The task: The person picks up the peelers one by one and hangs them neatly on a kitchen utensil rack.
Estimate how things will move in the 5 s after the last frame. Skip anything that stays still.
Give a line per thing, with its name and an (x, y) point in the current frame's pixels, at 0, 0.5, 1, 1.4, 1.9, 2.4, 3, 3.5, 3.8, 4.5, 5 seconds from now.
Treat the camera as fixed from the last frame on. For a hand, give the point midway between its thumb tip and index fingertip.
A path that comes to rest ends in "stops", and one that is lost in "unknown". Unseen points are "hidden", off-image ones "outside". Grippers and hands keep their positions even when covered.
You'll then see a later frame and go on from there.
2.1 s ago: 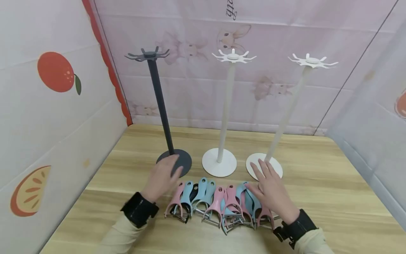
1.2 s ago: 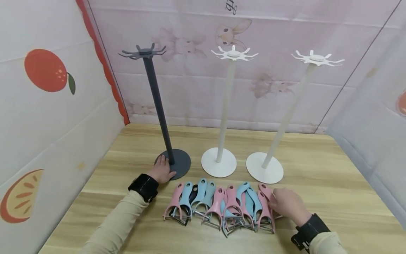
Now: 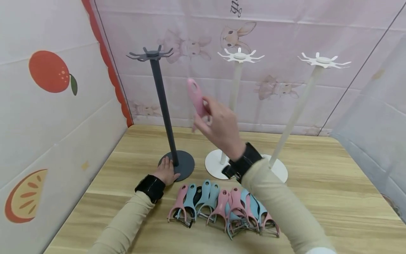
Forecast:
pink peeler: (198, 102) (161, 76) stops
pink peeler: (268, 222) (268, 222) (268, 222) (268, 222) (268, 222) (275, 210) (243, 157) (203, 106) (184, 77) (171, 75) (171, 75)
right hand: (196, 108) (162, 83) (176, 107) (236, 170) (266, 202) (269, 206) (238, 152) (199, 102) (182, 74) (168, 76) (184, 107)

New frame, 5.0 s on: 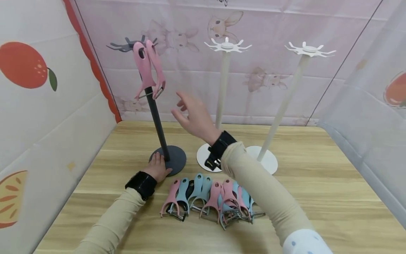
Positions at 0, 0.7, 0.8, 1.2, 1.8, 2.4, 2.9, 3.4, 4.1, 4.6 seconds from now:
light blue peeler: (251, 204) (251, 204) (251, 204) (253, 196) (256, 181) (216, 129) (181, 75) (161, 58) (162, 66) (162, 66)
right hand: (172, 101) (219, 161) (227, 168) (249, 192) (254, 182) (215, 134) (181, 82) (164, 63) (179, 94) (212, 137)

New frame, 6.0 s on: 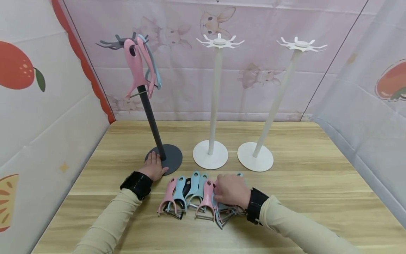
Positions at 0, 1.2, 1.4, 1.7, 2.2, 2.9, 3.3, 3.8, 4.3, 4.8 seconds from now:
pink peeler: (219, 190) (190, 117) (181, 93) (168, 65) (148, 47) (142, 41) (133, 36) stops
right hand: (216, 192) (188, 115) (179, 93) (167, 65) (148, 48) (147, 57) (162, 75) (171, 123) (165, 154) (162, 162)

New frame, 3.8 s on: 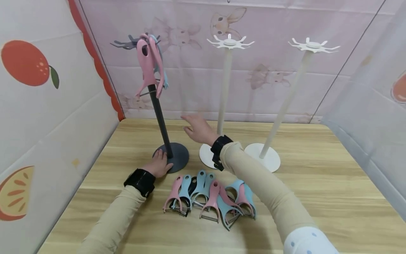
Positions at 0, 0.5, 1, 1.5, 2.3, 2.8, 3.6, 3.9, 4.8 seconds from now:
pink peeler: (174, 194) (174, 194) (176, 190) (178, 188) (165, 180) (137, 131) (125, 65) (132, 66) (134, 69)
left hand: (166, 158) (166, 178) (177, 188) (177, 190) (164, 181) (134, 133) (124, 66) (131, 67) (134, 104)
right hand: (179, 122) (172, 153) (169, 160) unknown

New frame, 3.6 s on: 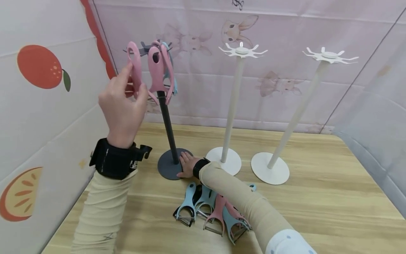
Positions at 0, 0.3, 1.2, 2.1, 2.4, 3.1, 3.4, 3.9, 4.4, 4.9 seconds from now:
pink peeler: (136, 71) (143, 72) stops
light blue peeler: (188, 200) (188, 200) (188, 200) (188, 200) (188, 200) (188, 200) (188, 200) (191, 197) (191, 194) (194, 156)
left hand: (135, 72) (142, 73) (143, 110) (172, 159) (184, 168) (186, 175) (185, 180) (191, 196) (189, 196) (194, 156)

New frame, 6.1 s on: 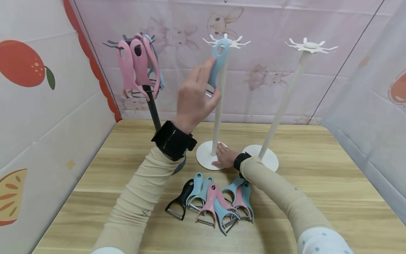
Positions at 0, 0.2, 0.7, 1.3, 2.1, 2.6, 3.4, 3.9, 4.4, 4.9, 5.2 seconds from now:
black peeler: (182, 198) (182, 198) (182, 198) (182, 198) (181, 193) (180, 193) (186, 145) (201, 82) (208, 66) (210, 69) (210, 69)
left hand: (213, 73) (217, 75) (209, 94) (191, 162) (178, 190) (176, 192) (186, 141) (197, 83) (205, 67) (206, 76) (202, 90)

